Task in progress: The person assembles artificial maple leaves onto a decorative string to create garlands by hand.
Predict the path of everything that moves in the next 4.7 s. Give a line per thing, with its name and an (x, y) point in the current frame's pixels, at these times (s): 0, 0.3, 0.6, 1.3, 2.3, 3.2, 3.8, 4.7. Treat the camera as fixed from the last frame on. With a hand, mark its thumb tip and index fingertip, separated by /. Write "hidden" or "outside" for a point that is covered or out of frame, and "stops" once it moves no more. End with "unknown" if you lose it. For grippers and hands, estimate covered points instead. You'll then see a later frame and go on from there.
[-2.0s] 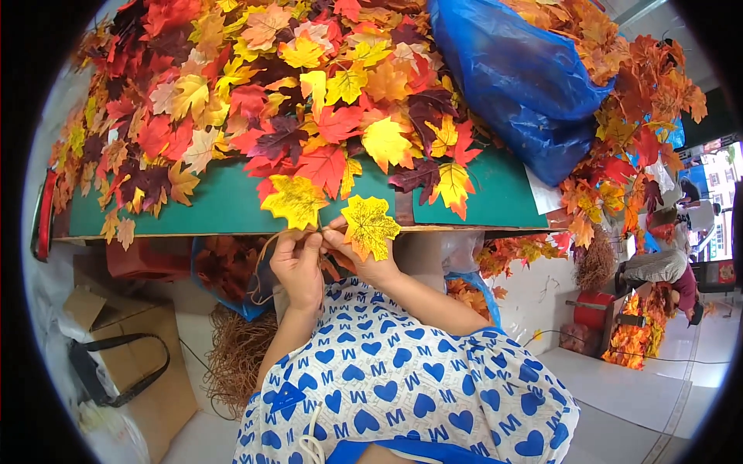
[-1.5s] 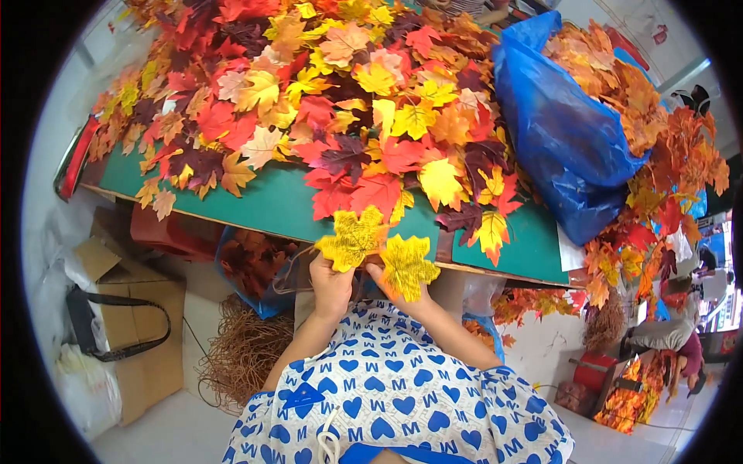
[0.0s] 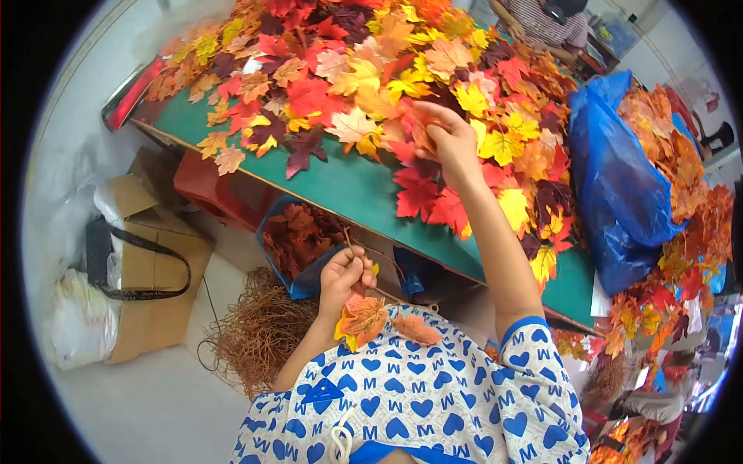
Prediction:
brown string garland with maple leaves: (362, 296) (397, 284) (404, 289) (422, 292) (425, 290) (423, 291) (422, 290) (414, 299)
orange two-leaf sprig: (416, 125) (409, 216) (419, 236) (467, 249) (461, 244) (459, 244) (457, 245) (447, 270)
left hand: (358, 258)/(361, 251) (393, 235)/(400, 216) (404, 243)/(412, 247) (431, 257)/(425, 226) (437, 255)/(430, 224) (436, 255)/(431, 226) (433, 257)/(427, 224) (428, 280)/(431, 237)
right hand: (430, 125)/(417, 105) (456, 232)/(443, 221) (451, 263)/(450, 254) (454, 246)/(451, 237) (451, 249)/(450, 243) (451, 249)/(449, 243) (444, 254)/(445, 245) (435, 286)/(436, 275)

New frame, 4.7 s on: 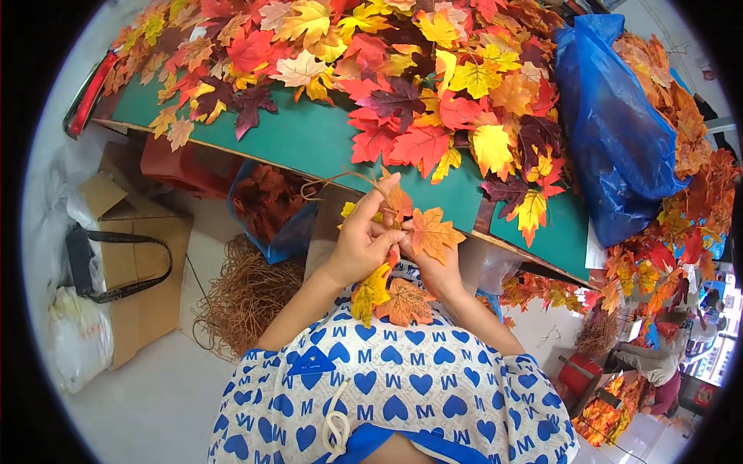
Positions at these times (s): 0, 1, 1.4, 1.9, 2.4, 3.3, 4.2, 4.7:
brown string garland with maple leaves: (385, 258) (382, 237) (359, 238) (382, 262) (384, 263) (381, 261) (371, 263) (340, 255)
orange two-leaf sprig: (420, 223) (405, 245) (370, 255) (394, 280) (393, 280) (391, 280) (383, 289) (356, 284)
left hand: (399, 235)/(398, 186) (375, 221)/(380, 216) (339, 209)/(341, 197) (384, 247)/(385, 234) (382, 241)/(383, 227) (383, 241)/(384, 225) (380, 250)/(383, 238) (358, 252)/(363, 245)
right hand: (408, 241)/(409, 229) (394, 246)/(394, 219) (446, 193)/(446, 182) (495, 74)/(493, 63) (373, 147)/(388, 101) (511, 161)/(543, 145) (382, 34)/(373, 2) (334, 47)/(310, 19)

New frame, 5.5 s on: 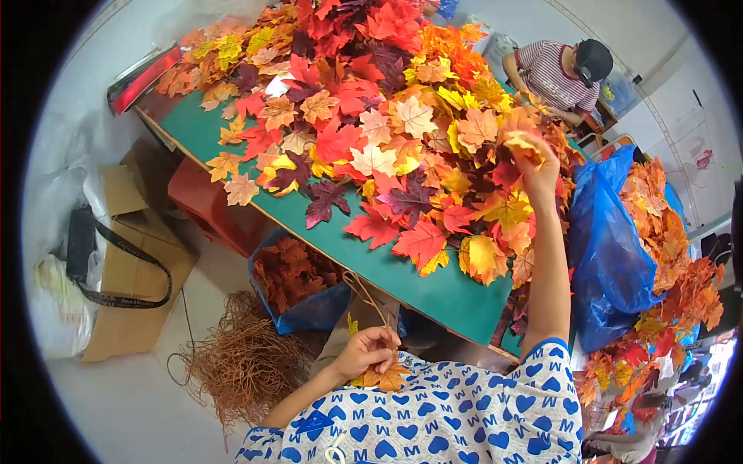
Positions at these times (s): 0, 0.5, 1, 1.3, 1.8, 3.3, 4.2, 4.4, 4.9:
brown string garland with maple leaves: (378, 354) (387, 348) (386, 354) (395, 357) (395, 359) (433, 354) (429, 349) (429, 349) (423, 348)
orange two-leaf sprig: (385, 376) (393, 371) (392, 374) (401, 377) (402, 379) (440, 379) (432, 378) (430, 376) (426, 374)
speckled coral two-leaf sprig: hidden hidden hidden hidden hidden (449, 304) (452, 313) (449, 318) (449, 330)
large yellow-orange leaf sprig: (522, 145) (484, 219) stops
left hand: (391, 351)/(394, 346) (398, 346)/(403, 340) (396, 351)/(400, 343) (404, 353)/(408, 344) (409, 353)/(414, 346) (450, 334)/(447, 303) (442, 333)/(441, 297) (438, 330)/(435, 296) (428, 319)/(431, 310)
right hand: (513, 153)/(514, 137) (473, 144)/(467, 120) (471, 129)/(468, 123) (529, 139)/(529, 134) (549, 216)/(548, 211) (463, 316)/(452, 318) (447, 325)/(448, 318) (450, 327)/(454, 319) (441, 338)/(438, 329)

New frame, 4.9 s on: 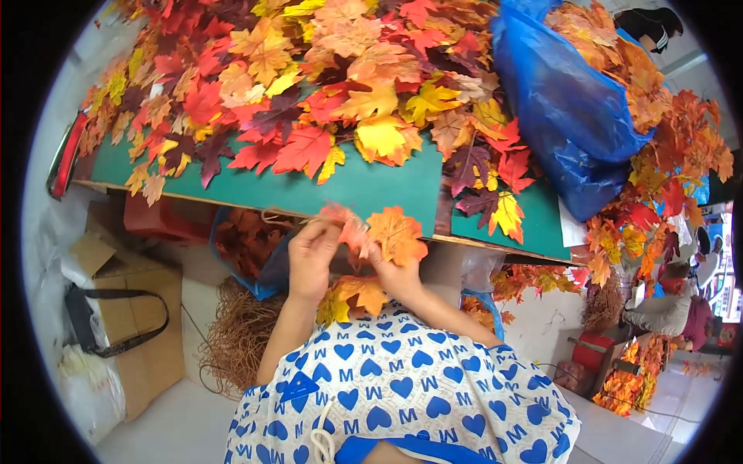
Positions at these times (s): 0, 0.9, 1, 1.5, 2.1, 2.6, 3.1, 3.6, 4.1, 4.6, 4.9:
speckled coral two-leaf sprig: (374, 234) (344, 259) (347, 259) (353, 263) (360, 265) (364, 261) (361, 260) hidden hidden hidden hidden
yellow red-tipped two-leaf sprig: (506, 215) (506, 215) (505, 214) (497, 213) (503, 182) (523, 162) (512, 55) (366, 199) (363, 196) (365, 203) (356, 201)
red and maroon leaf sprig: (513, 169) (513, 169) (513, 169) (513, 169) (490, 139) (474, 106) (473, 126) (472, 146) (470, 166) stops
left hand: (338, 230)/(342, 218) (347, 261)/(339, 244) (349, 262)/(342, 243) (348, 256)/(349, 246) (353, 256)/(358, 247) (352, 243)/(362, 239) (348, 253)/(354, 237) (354, 233)/(346, 213) (361, 234)/(352, 208) (364, 232)/(354, 208) (355, 233)/(343, 208)
right hand: (369, 246)/(366, 238) (438, 202)/(440, 197) (496, 203)/(497, 206) (511, 187)/(513, 183) (498, 172)/(498, 158) (492, 112)/(473, 91) (495, 4)/(487, 1) (374, 207)/(367, 199) (374, 213)/(370, 204) (376, 214)/(372, 206) (368, 217)/(364, 209)

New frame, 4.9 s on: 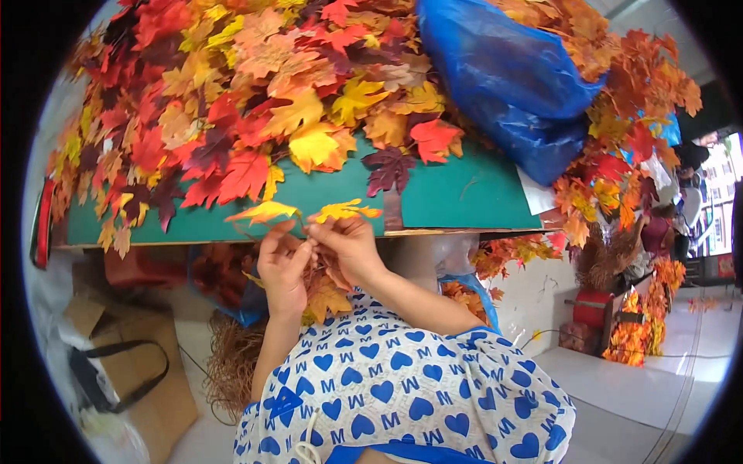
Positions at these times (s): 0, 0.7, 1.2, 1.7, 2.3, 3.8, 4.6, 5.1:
brown string garland with maple leaves: (318, 273) (316, 269) (316, 271) (315, 269) (313, 271) (262, 272) (289, 279) (309, 278)
yellow red-tipped two-leaf sprig: (304, 212) (305, 206) (305, 210) (306, 208) (300, 219) (236, 227) (287, 246) (325, 263)
left hand: (308, 244)/(292, 222) (316, 239)/(302, 215) (317, 237)/(302, 215) (318, 237)/(302, 214) (312, 241)/(297, 221) (222, 240)/(216, 231) (281, 270)/(266, 238) (297, 272)/(280, 235)
right hand: (317, 226)/(313, 219) (327, 214)/(321, 211) (328, 219)/(322, 213) (330, 216)/(323, 211) (320, 230)/(320, 220) (302, 258)/(284, 236) (300, 247)/(291, 236) (380, 140)/(373, 132)

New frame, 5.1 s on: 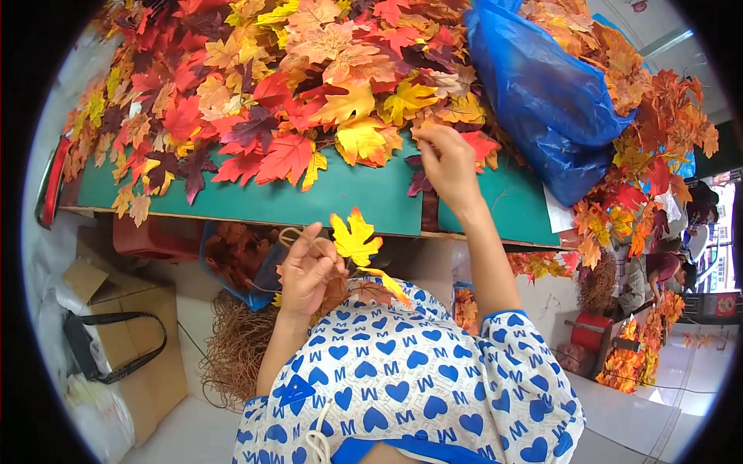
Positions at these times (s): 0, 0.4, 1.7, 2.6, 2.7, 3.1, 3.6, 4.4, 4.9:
brown string garland with maple leaves: (342, 269) (343, 273) (345, 264) (366, 247) stops
yellow red-tipped two-leaf sprig: (365, 255) (365, 257) (368, 198) (407, 253) (410, 254) (405, 255) (403, 252) (401, 253) (396, 260)
golden orange two-leaf sprig: (389, 139) (379, 144) (345, 225) (389, 185) (387, 185) (386, 187) (384, 187) (380, 192) (375, 196)
left hand: (330, 262)/(317, 223) (331, 259)/(322, 223) (349, 236)/(350, 217) (369, 215)/(359, 189) (370, 215)/(359, 189) (369, 214)/(358, 190) (369, 213)/(357, 191) (366, 212)/(354, 190) (363, 222)/(359, 199)
right hand: (425, 143)/(420, 134) (384, 137)/(398, 137) (370, 244)/(350, 223) (392, 189)/(378, 184) (390, 189)/(377, 184) (387, 191)/(377, 185) (385, 191)/(378, 179) (379, 195)/(376, 184) (370, 210)/(377, 198)

